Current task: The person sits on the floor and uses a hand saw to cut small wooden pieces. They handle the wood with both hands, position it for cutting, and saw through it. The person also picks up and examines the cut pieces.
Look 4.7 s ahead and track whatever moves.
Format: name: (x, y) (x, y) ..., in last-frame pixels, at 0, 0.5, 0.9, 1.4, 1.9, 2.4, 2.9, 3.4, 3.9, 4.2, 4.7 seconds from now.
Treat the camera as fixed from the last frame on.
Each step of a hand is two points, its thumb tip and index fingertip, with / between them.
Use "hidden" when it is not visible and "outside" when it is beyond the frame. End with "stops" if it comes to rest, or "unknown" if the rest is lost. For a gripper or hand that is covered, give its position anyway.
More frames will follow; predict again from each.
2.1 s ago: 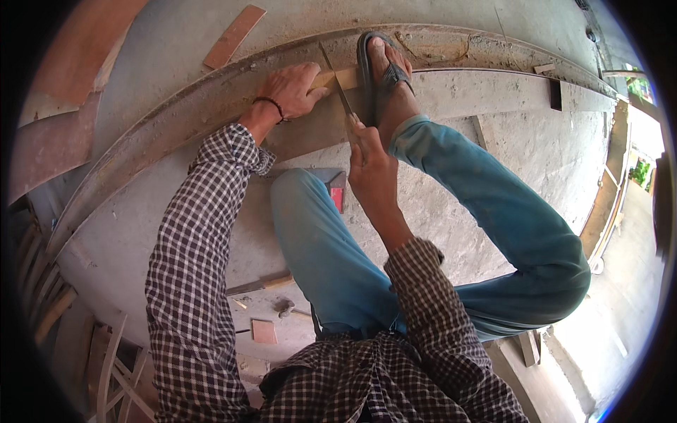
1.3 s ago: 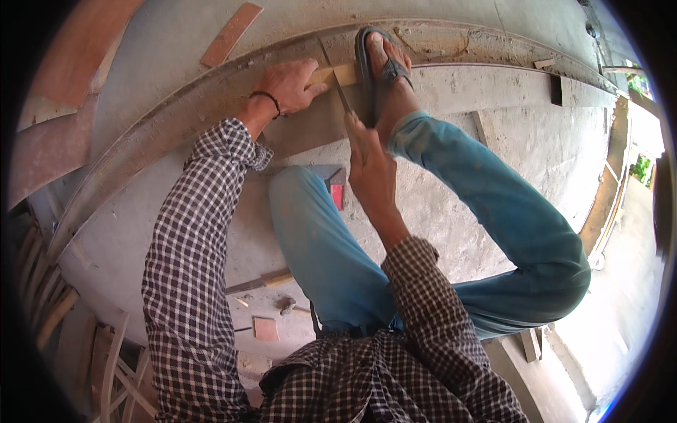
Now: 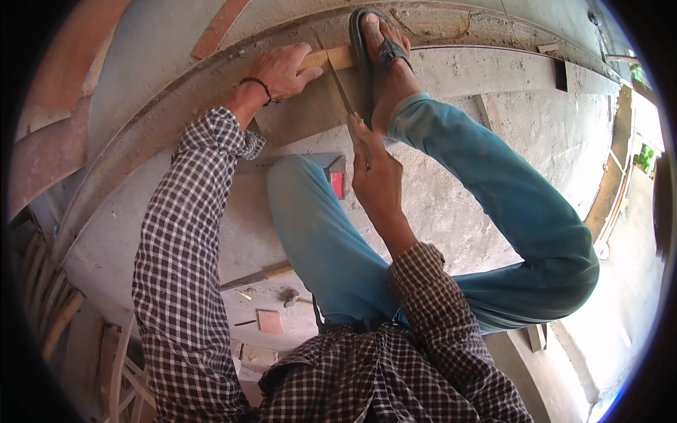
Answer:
hand saw with wooden handle: (347, 106) (354, 115) (350, 102) (364, 85) (360, 84) (270, 2) (255, 3) (225, 29) outside outside (250, 14)
short light wooden block: (320, 60) (324, 65) (328, 62) (334, 56) (331, 59) (265, 6) (254, 3) (230, 11) (248, 3) outside (246, 2)
left hand: (318, 74)/(302, 56) (324, 73)/(308, 55) (323, 73)/(307, 54) (333, 66)/(316, 49) (319, 52)/(306, 36) (258, 12)/outside (244, 14)/(235, 4) (230, 17)/(218, 9) (240, 15)/(229, 3) (244, 6)/outside (243, 10)/outside
right hand: (360, 163)/(359, 134) (362, 151)/(361, 127) (358, 152)/(359, 129) (371, 126)/(375, 104) (363, 102)/(364, 81) (281, 33)/(280, 14) (262, 38)/(260, 22) (238, 43)/(237, 28) (254, 28)/(251, 13) (257, 17)/(255, 2) (257, 25)/(259, 15)

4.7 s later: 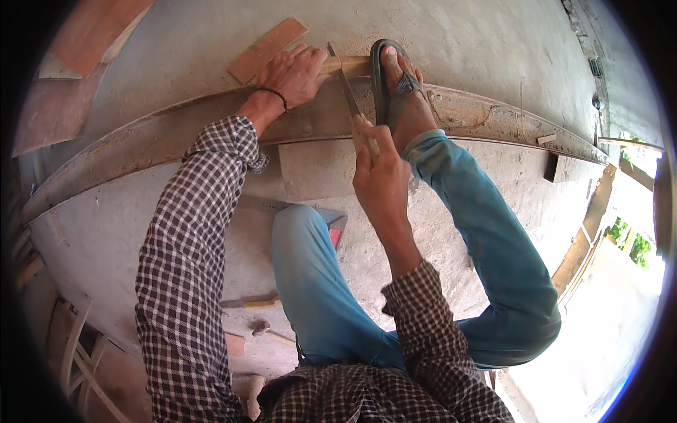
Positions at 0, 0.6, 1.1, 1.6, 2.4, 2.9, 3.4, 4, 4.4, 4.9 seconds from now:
hand saw with wooden handle: (355, 110) (352, 113) (344, 74) (348, 84) (242, 62) (309, 69) (310, 62) (285, 9) (172, 178) (204, 237)
short light wooden block: (330, 67) (318, 83) (311, 67) (326, 71) (163, 29) (206, 20) (211, 21) (143, 85) (163, 363) (243, 392)
left hand: (324, 73)/(317, 54) (310, 83)/(311, 69) (297, 76)/(301, 63) (311, 77)/(316, 61) (170, 47)/(151, 61) (209, 29)/(191, 40) (213, 30)/(197, 36) (122, 83)/(139, 85) (145, 375)/(155, 354) (235, 396)/(236, 388)
right hand: (360, 126)/(363, 115) (354, 138)/(352, 123) (338, 112)/(336, 98) (359, 117)/(360, 99) outside outside outside outside (123, 313)/(111, 315) (222, 351)/(209, 353)

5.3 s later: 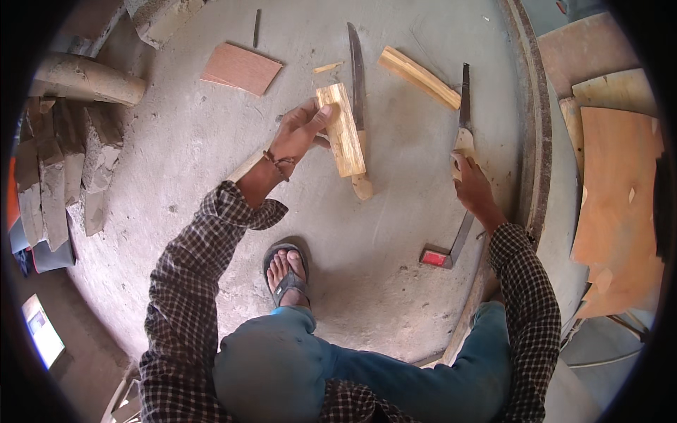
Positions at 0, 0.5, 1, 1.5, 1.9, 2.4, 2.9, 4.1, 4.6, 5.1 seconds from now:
short light wooden block: (341, 130) (250, 191) (346, 193) (383, 196) (364, 188) (379, 184) (384, 188) (416, 167) (427, 160) (418, 162)
long knife with wooden handle: (359, 109) (359, 109) (377, 121) (353, 142) (353, 136) (365, 128) (355, 139) (369, 114) (368, 106) (362, 122)
left hand: (328, 110)/(331, 115) (237, 176)/(239, 151) (335, 201)/(322, 175) (377, 206)/(373, 182) (361, 201)/(354, 176) (377, 197)/(371, 171) (378, 200)/(374, 175) (386, 206)/(364, 177) (405, 206)/(379, 173) (423, 184)/(401, 150)
right hand: (454, 181)/(454, 156) (353, 214)/(357, 188) (392, 216)/(404, 195) (408, 252)/(414, 237) (387, 247)/(393, 233) (392, 241)/(400, 228) (402, 235)/(410, 223) (422, 221)/(431, 213) (431, 220)/(442, 212) (424, 210)/(433, 203)

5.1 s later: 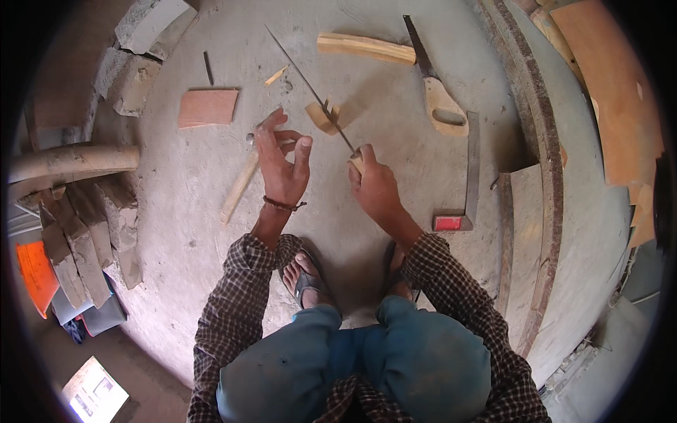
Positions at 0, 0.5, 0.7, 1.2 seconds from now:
short light wooden block: (320, 117) (309, 121) (311, 112) (301, 113)
long knife with wooden handle: (320, 104) (315, 106) (336, 69) (339, 70)
left hand: (307, 137)/(280, 114) (303, 125)/(294, 116) (309, 119)/(296, 109) (300, 119)/(288, 111)
right hand: (349, 164)/(359, 154) (342, 166)/(347, 158) (345, 148)/(355, 137) (338, 146)/(347, 136)

